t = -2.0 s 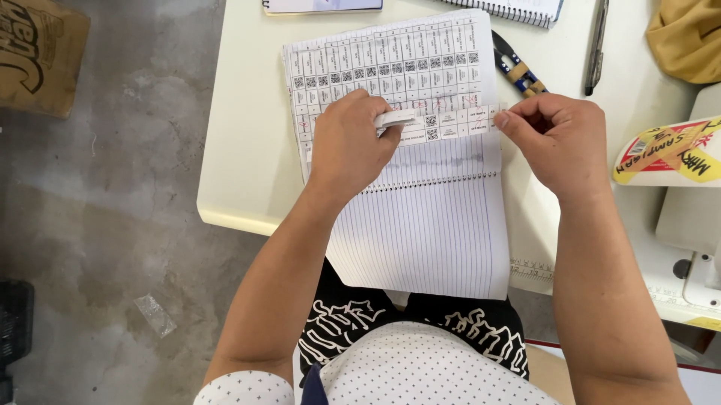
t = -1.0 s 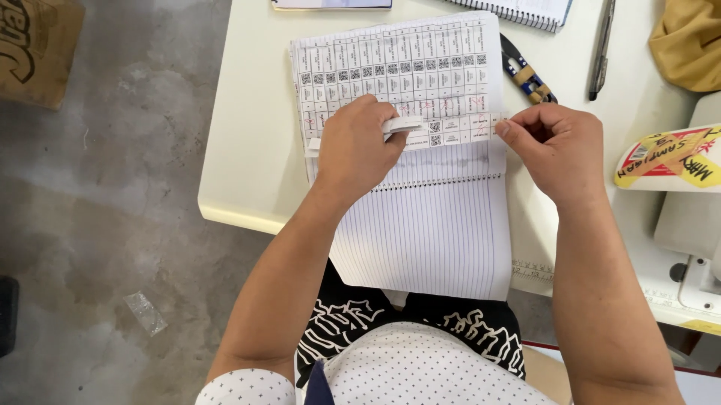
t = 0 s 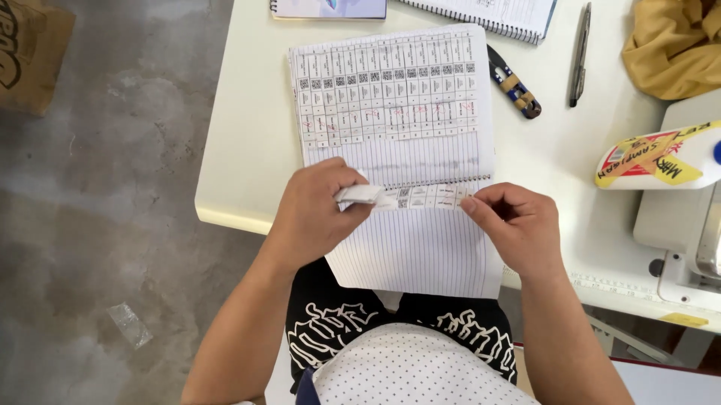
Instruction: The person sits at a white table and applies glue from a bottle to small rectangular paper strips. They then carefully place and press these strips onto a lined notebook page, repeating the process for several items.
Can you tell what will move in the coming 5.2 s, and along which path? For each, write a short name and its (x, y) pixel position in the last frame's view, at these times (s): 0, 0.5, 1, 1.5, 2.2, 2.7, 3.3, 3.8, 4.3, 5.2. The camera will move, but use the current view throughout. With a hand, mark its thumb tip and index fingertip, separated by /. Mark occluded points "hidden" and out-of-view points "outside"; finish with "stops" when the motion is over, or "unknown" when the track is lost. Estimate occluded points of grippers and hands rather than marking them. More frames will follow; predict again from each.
white glue bottle with blue cap: (660, 158) (660, 158) (528, 164) (515, 155) (453, 130) (456, 139) (456, 123) (690, 127) (649, 145) (636, 151)
bundle of printed paper strips: (357, 196) (343, 238) (342, 237) (347, 236) (346, 236) (345, 236) (342, 235) (338, 232) (337, 232) (348, 233)
wide paper strip with QR codes: (419, 197) (394, 237) (389, 238) (389, 237) (389, 236) (390, 235) (389, 235) (390, 230) (391, 230) (398, 232)
left hand: (367, 198)/(366, 201) (350, 245)/(354, 239) (344, 239)/(342, 244) (348, 241)/(347, 239) (348, 241)/(347, 239) (346, 239)/(346, 237) (345, 240)/(345, 236) (342, 236)/(346, 234) (345, 235)/(349, 234) (356, 235)/(359, 230)
right hand: (468, 198)/(473, 205) (590, 181)/(681, 185) (546, 203)/(560, 183) (548, 157)/(590, 148) (466, 132)/(511, 93) (464, 144)/(502, 103) (464, 129)/(505, 91) outside (588, 154)/(645, 138) (438, 236)/(440, 231)

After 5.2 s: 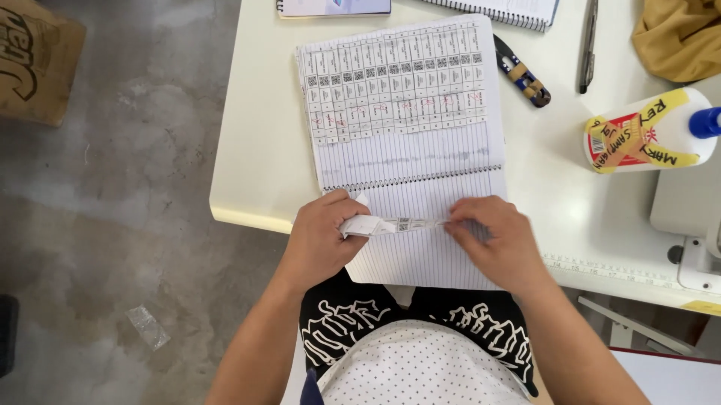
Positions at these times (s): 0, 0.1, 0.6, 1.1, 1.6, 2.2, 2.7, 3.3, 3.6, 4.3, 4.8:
bundle of printed paper strips: (359, 226) (358, 217) (395, 132) (402, 134) (404, 133) (398, 131) (395, 130) (392, 130) (398, 127) (396, 121) (388, 113)
wide paper strip with QR codes: (409, 224) (417, 210) (439, 141) stops
left hand: (368, 228)/(370, 223) (366, 217)/(367, 212) (390, 140)/(388, 136) (396, 143)/(392, 138) (397, 142)/(393, 136) (394, 140)/(389, 134) (394, 139)/(383, 132) (394, 142)/(381, 130) (410, 142)/(384, 123) (411, 144)/(380, 118) (402, 133)/(372, 125)
right hand: (449, 227)/(451, 222) (465, 210)/(462, 204) (484, 137)/(490, 139) (489, 136)/(499, 141) (487, 133)/(497, 138) (486, 135)/(503, 133) (481, 135)/(510, 118) (481, 136)/(512, 119) (459, 130)/(507, 93) (442, 142)/(496, 85) (475, 128)/(523, 85)

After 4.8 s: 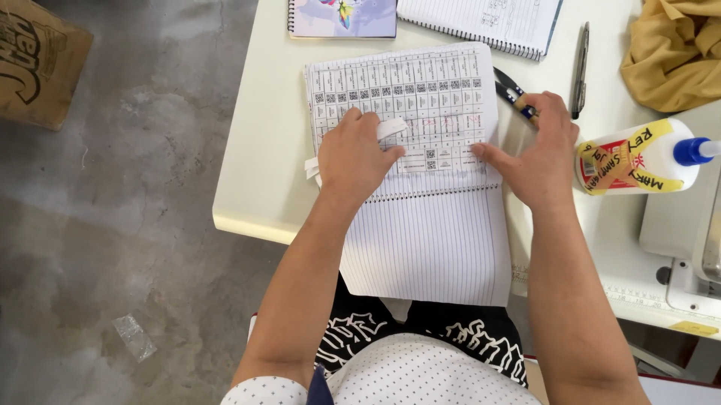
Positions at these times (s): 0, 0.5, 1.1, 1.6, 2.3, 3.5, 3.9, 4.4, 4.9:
bundle of printed paper strips: (390, 128) (385, 131) (362, 206) (395, 240) (401, 246) (412, 247) (412, 250) (406, 251) (394, 255)
narrow paper strip with QR code: hidden hidden (398, 189) (411, 243) (416, 255) (461, 205) (460, 207) (498, 204) (564, 197)
left hand: (403, 148)/(374, 140) (399, 152)/(371, 143) (378, 196)/(398, 174) (407, 221)/(429, 219) (418, 228)/(441, 245) (430, 253)/(437, 268) (431, 253)/(437, 270) (427, 254)/(434, 268) (419, 243)/(429, 256)
right hand: (474, 145)/(520, 106) (489, 151)/(539, 107) (489, 173)/(474, 210) (443, 224)/(436, 217) (448, 231)/(448, 216) (499, 181)/(505, 188) (500, 183)/(507, 190) (558, 178)/(568, 181) (601, 175)/(606, 174)

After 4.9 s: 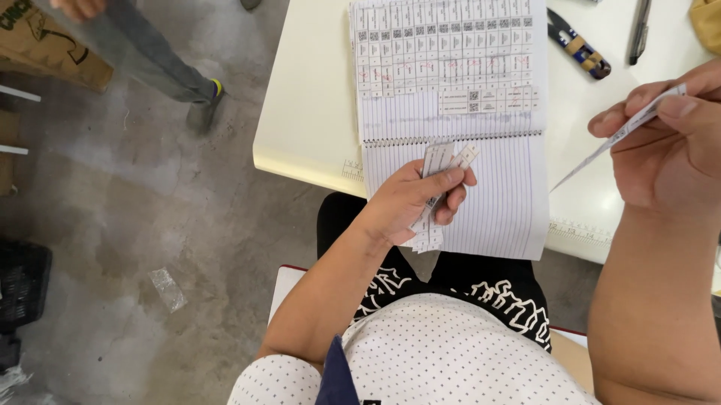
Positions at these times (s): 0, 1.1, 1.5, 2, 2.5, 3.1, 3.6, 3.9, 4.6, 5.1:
bundle of printed paper strips: (435, 186) (444, 147) (435, 185) (429, 135) (437, 125) (442, 125) (443, 124) (421, 104) (434, 105) (435, 103)
narrow paper strip with QR code: (620, 133) (478, 143) (459, 198) (488, 141) (485, 122) stops
left hand: (462, 173)/(471, 187) (472, 154)/(469, 160) (461, 193)/(464, 194) (446, 138)/(440, 148) (435, 133)/(432, 128) (435, 135)/(433, 125) (438, 133)/(434, 124) (428, 109)/(418, 122) (441, 118)/(418, 120) (442, 117)/(418, 119)
right hand: (665, 107)/(672, 102) (499, 167)/(500, 142) (476, 216)/(472, 186) (533, 148)/(531, 138) (529, 120)/(539, 111) (526, 114)/(549, 108) (526, 114)/(551, 106) (536, 110)/(572, 89) (522, 110)/(564, 81) (524, 109)/(568, 80)

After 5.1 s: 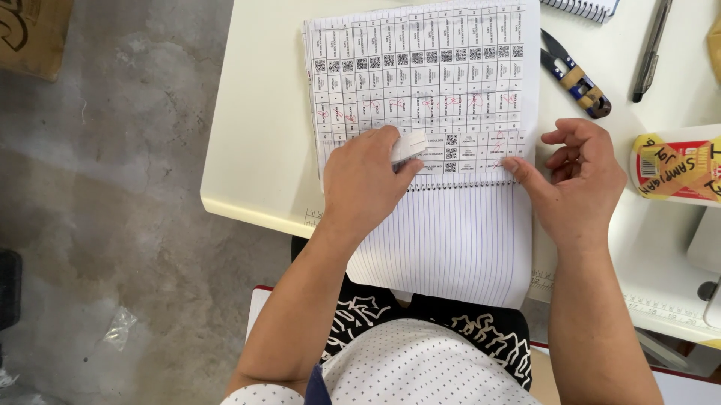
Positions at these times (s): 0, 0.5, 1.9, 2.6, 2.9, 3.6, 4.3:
bundle of printed paper strips: (409, 145) (408, 144) (407, 142) (403, 137) (361, 155) (348, 253) (403, 287)
left hand: (417, 161)/(390, 162) (416, 162)/(388, 166) (420, 158)/(388, 159) (413, 157)/(386, 162) (381, 164)/(346, 184) (359, 228)/(380, 241) (424, 257)/(440, 260)
right hand: (509, 158)/(560, 128) (510, 158)/(560, 128) (416, 212)/(431, 163) (496, 209)/(508, 168) (570, 195)/(572, 197) (504, 249)/(533, 225) (415, 282)/(418, 271)

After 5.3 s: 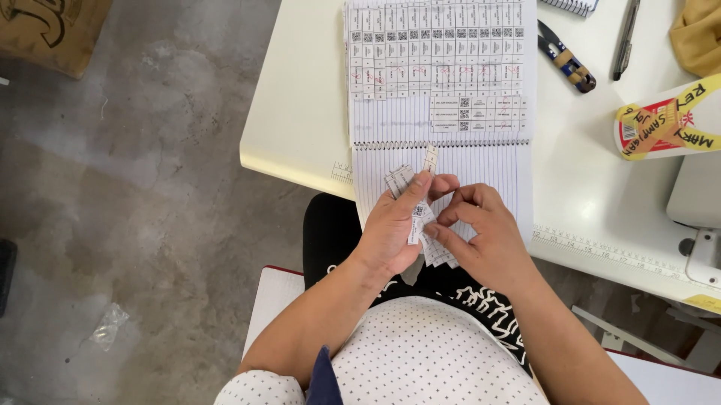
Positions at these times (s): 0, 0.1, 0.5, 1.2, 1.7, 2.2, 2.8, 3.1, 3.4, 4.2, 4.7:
bundle of printed paper strips: (418, 214) (417, 212) (403, 198) (410, 185) (403, 172) (415, 144) (438, 133) (435, 134) (338, 177) (316, 195) (337, 170)
narrow paper strip with QR code: hidden hidden (448, 207) (460, 219) (463, 185) (469, 156) (472, 139) (470, 139) (382, 168) (357, 194) (402, 193)
left hand: (424, 172)/(442, 187) (427, 171)/(442, 188) (409, 168)/(415, 171) (434, 197)/(442, 189) (433, 177)/(426, 179) (435, 147)/(433, 152) (427, 142)/(420, 144) (424, 144)/(418, 144) (361, 185)/(351, 174) (337, 190)/(329, 195) (361, 186)/(359, 185)
right hand: (430, 226)/(440, 223) (436, 223)/(443, 226) (471, 231)/(477, 238) (482, 239)/(490, 247) (503, 195)/(501, 197) (509, 162)/(511, 167) (512, 138)/(518, 143) (510, 139)/(517, 144) (553, 185)/(559, 191) (637, 190)/(661, 205) (425, 209)/(415, 202)

